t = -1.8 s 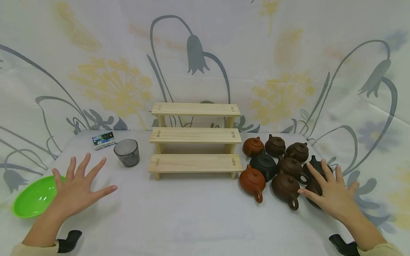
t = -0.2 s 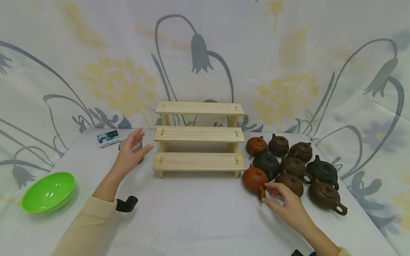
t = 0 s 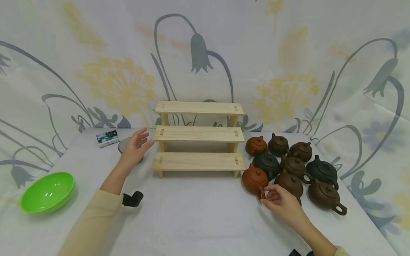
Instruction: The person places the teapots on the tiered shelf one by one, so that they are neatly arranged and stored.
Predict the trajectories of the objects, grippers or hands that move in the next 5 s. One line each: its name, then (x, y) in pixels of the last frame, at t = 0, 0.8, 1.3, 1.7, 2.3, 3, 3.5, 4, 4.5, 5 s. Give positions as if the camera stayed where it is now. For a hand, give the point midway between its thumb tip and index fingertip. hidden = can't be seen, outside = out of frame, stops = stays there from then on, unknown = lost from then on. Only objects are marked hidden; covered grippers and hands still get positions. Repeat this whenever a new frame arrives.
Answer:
red-brown clay teapot: (254, 180) (255, 179) (256, 173) (241, 164) (218, 140) (194, 111) (182, 99) (176, 97) stops
right hand: (263, 194) (263, 196) (270, 190) (260, 178) (237, 153) (204, 126) (183, 111) (176, 109) (183, 114) (205, 122)

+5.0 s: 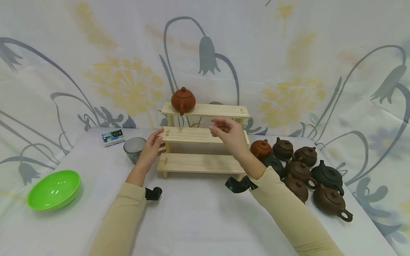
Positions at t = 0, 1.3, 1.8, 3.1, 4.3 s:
dark brown round clay teapot: (297, 189) (297, 189) (297, 189) (295, 191) (275, 168)
right hand: (212, 124) (267, 159) (287, 172) (300, 208) (276, 185)

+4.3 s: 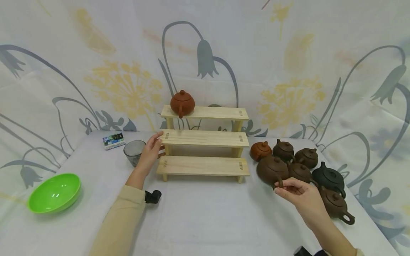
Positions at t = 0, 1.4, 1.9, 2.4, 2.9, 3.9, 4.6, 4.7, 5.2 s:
dark brown round clay teapot: (272, 170) (212, 109) (207, 103) stops
right hand: (275, 188) (213, 122) (207, 114) (208, 114) (224, 129) (254, 161) (276, 176) (278, 178) (274, 184)

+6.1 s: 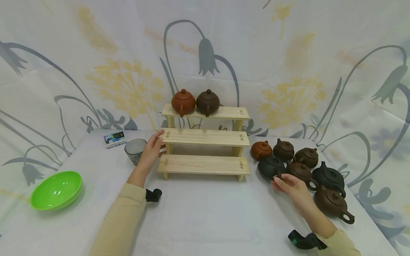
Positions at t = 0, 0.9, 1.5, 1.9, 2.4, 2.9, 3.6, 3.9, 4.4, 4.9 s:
dark green clay teapot: (271, 168) (259, 153) (255, 128) (240, 115) (232, 106) stops
right hand: (275, 177) (268, 162) (265, 139) (249, 125) (240, 115) (239, 116) (257, 137) (260, 147) (259, 156) (257, 159)

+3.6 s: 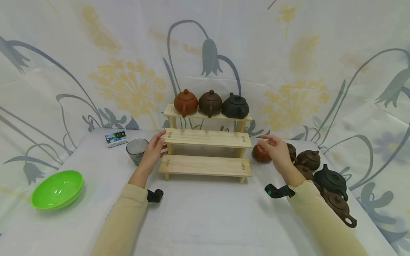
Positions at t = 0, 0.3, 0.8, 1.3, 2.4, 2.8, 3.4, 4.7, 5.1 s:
small red-brown clay teapot: (260, 153) (260, 153) (260, 153) (263, 151) (269, 142) (252, 142) (227, 140) (185, 131) (184, 131)
right hand: (260, 138) (262, 148) (261, 158) (259, 160) (270, 154) (254, 154) (230, 154) (186, 144) (186, 144)

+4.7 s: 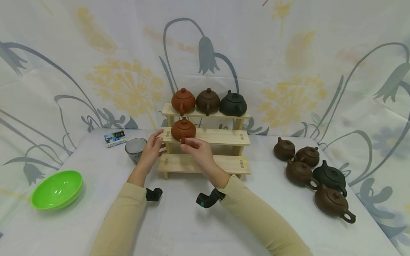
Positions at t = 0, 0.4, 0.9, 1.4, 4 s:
right hand: (184, 143) (185, 143) (211, 149) (242, 155) (339, 217)

